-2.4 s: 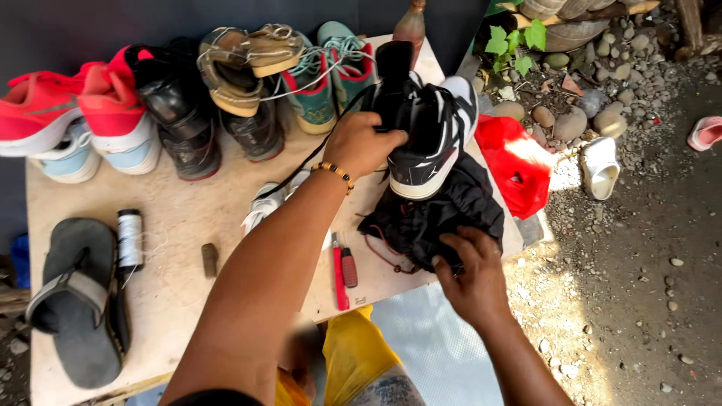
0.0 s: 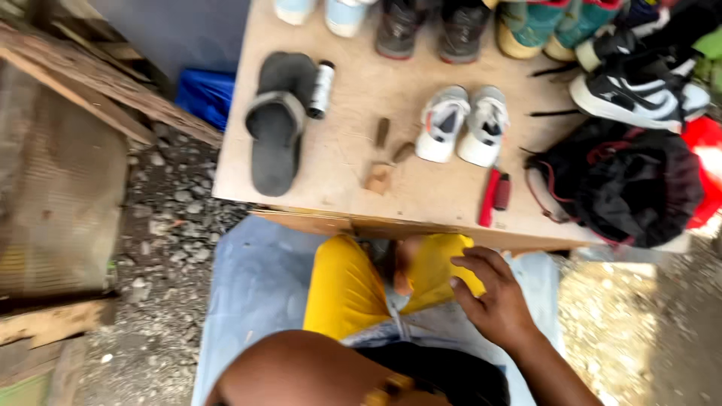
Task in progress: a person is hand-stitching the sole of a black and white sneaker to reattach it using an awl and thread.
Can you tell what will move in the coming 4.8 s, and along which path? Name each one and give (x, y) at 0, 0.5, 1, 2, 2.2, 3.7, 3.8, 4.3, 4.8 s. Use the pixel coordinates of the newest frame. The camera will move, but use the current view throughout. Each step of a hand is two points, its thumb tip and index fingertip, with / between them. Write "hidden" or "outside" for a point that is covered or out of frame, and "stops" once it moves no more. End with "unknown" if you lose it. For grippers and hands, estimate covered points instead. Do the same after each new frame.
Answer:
small white and grey sneaker: (442, 124) (442, 124) (368, 148) (402, 251) (400, 254) (390, 267) (388, 266) (387, 270) (395, 255)
right hand: (457, 287)/(456, 266) (428, 290)/(427, 274) (416, 291)/(414, 275) (425, 255)/(401, 249) (423, 259)/(403, 247) (407, 257)/(388, 279) (409, 255)/(389, 274) (411, 252)/(378, 287) (420, 248)/(393, 269)

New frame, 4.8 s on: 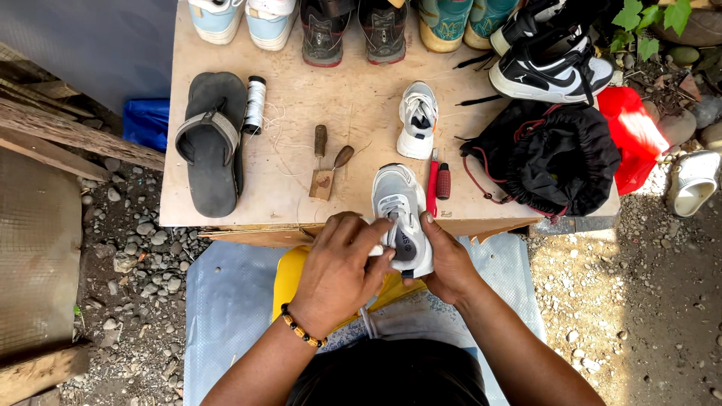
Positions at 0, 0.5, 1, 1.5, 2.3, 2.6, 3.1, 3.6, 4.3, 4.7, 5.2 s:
small white and grey sneaker: (402, 220) (389, 223) (394, 246) (391, 248) (405, 211) (406, 203) (409, 206) (406, 203) (402, 214) (394, 240) (403, 220)
small white insole: hidden hidden hidden hidden hidden hidden hidden hidden (399, 202) (374, 119) (361, 125)
left hand: (390, 250)/(390, 222) (367, 232)/(367, 224) (383, 250)/(382, 243) (373, 264)/(371, 258) (389, 229)/(388, 207) (389, 215)/(385, 197) (391, 218)/(390, 206) (393, 220)/(394, 207) (380, 209)/(383, 208) (368, 138)/(376, 133) (366, 194)/(371, 182)
right hand: (426, 213)/(400, 236) (405, 217)/(392, 235) (403, 228)/(386, 261) (403, 228)/(390, 258) (422, 192)/(411, 196) (419, 183)/(410, 185) (422, 184)/(411, 189) (417, 182)/(412, 185) (424, 188)/(410, 202) (435, 215)/(420, 219) (444, 211)/(427, 207)

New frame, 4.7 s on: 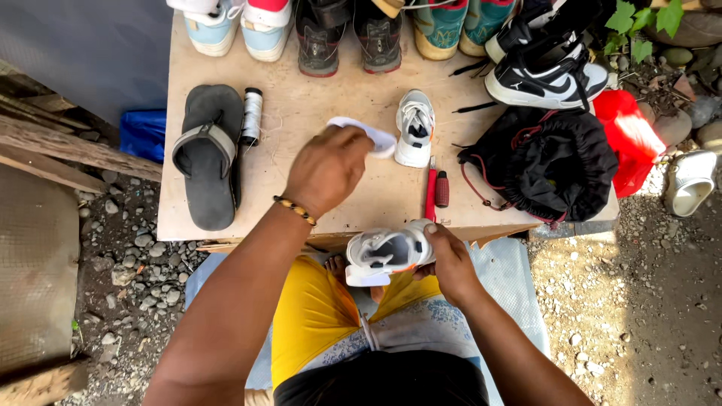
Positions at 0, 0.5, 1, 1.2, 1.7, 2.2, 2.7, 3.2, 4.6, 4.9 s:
small white and grey sneaker: (390, 250) (398, 231) (400, 203) (381, 205) (388, 205) (387, 192) (380, 174) stops
small white insole: (365, 135) (345, 116) stops
spool of white thread: (252, 116) (252, 116) (252, 116) (252, 116) (252, 116) (252, 116) (252, 116) hidden (203, 113) (261, 148)
length of white thread: hidden hidden hidden hidden hidden hidden hidden hidden (423, 279) (385, 233)
left hand: (360, 153)/(368, 147) (360, 209)/(364, 197) (392, 243)/(367, 219) (387, 213)/(358, 211) (375, 209)/(371, 199) (372, 174)/(368, 152) (302, 166)/(304, 148) (262, 94)/(250, 78) (155, 89)/(160, 93) (221, 111)/(220, 110)
right hand: (431, 227)/(415, 230) (439, 222)/(422, 218) (430, 222)/(415, 214) (411, 226)/(398, 215) (414, 228)/(406, 216) (412, 226)/(403, 217) (401, 235)/(407, 212) (408, 271)/(400, 262) (456, 291)/(455, 300) (397, 244)/(397, 219)

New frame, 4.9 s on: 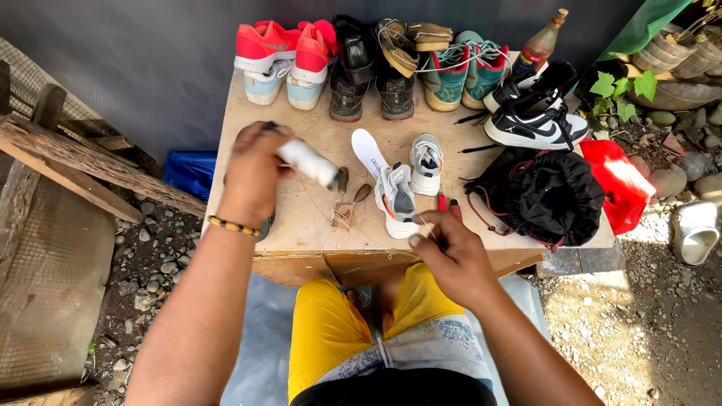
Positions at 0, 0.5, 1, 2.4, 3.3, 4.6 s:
spool of white thread: (309, 162) (279, 149) (301, 181) (312, 180) stops
length of white thread: (406, 231) (390, 257) (366, 283) (397, 292) (396, 312) (413, 319)
left hand: (284, 132)/(282, 133) (250, 111)/(256, 114) (303, 158)/(286, 148) (389, 291)/(398, 270) (392, 312)/(395, 303) (389, 317)/(398, 306)
right hand: (416, 241)/(416, 220) (425, 225)/(430, 242) (390, 298)/(406, 314) (402, 284)/(397, 283) (399, 311)/(399, 314) (438, 322)/(435, 326)

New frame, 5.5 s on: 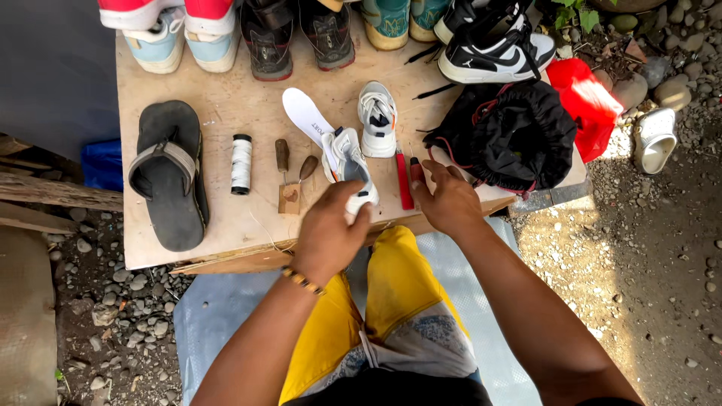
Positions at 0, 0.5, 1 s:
small white and grey sneaker: (349, 171) (343, 219) (367, 324)
awl with dark red handle: (416, 173) (447, 229) (400, 326)
left hand: (364, 204)/(358, 185) (339, 238)/(338, 246) (372, 351)/(369, 334)
right hand: (419, 184)/(426, 165) (454, 230)/(432, 224) (389, 335)/(384, 320)

